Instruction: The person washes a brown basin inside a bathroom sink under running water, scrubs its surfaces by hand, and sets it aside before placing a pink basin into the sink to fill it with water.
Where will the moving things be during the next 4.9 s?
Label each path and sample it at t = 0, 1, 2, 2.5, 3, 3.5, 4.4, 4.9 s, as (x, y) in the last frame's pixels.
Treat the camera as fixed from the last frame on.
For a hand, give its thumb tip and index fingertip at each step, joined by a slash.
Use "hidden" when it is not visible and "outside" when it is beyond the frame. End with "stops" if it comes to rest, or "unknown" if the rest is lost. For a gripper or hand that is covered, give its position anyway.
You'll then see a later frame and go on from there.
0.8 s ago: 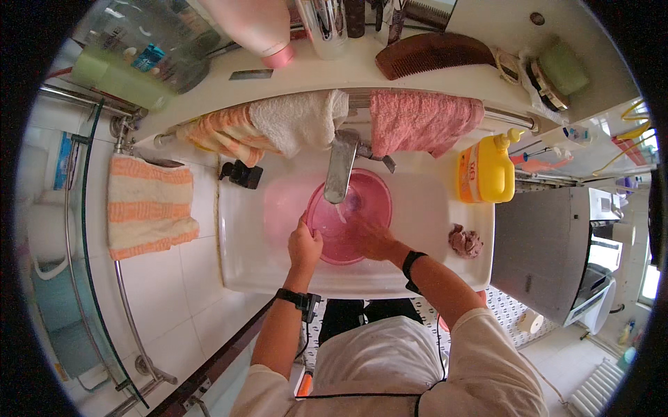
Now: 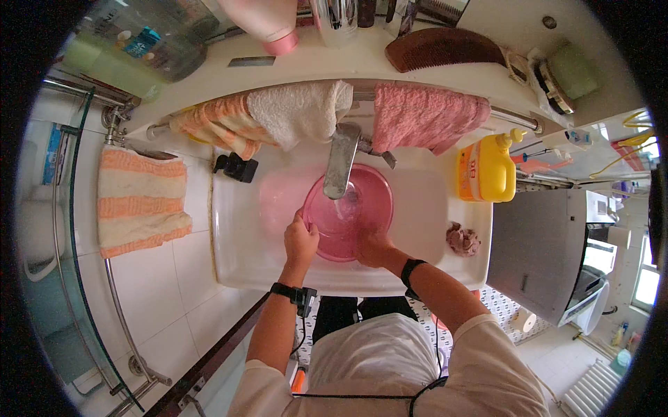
left hand: (313, 222)/(303, 208) (312, 220)/(306, 198) (309, 239)/(295, 215) (312, 220)/(302, 192) (314, 217)/(307, 200) (308, 224)/(299, 202) (306, 215)/(301, 195) (307, 216)/(301, 193)
right hand: (356, 248)/(352, 231) (361, 222)/(355, 206) (330, 261)/(326, 253) (345, 248)/(339, 231) (368, 223)/(365, 204) (343, 263)/(339, 254) (346, 249)/(343, 239) (336, 247)/(334, 237)

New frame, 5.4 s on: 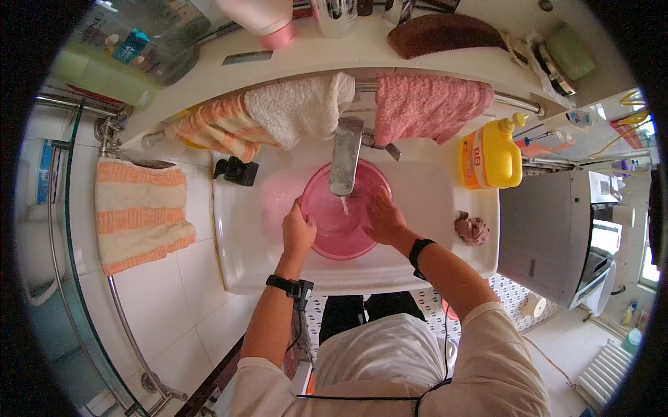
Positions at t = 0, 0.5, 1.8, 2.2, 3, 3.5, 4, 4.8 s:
left hand: (309, 214)/(301, 197) (310, 232)/(296, 214) (320, 233)/(304, 214) (310, 218)/(297, 203) (313, 227)/(300, 208) (315, 211)/(306, 196) stops
right hand: (363, 226)/(363, 206) (330, 257)/(331, 248) (342, 256)/(344, 246) (356, 233)/(354, 216) (350, 248)/(347, 238) (367, 225)/(362, 207) (351, 225)/(351, 196) (361, 242)/(357, 232)

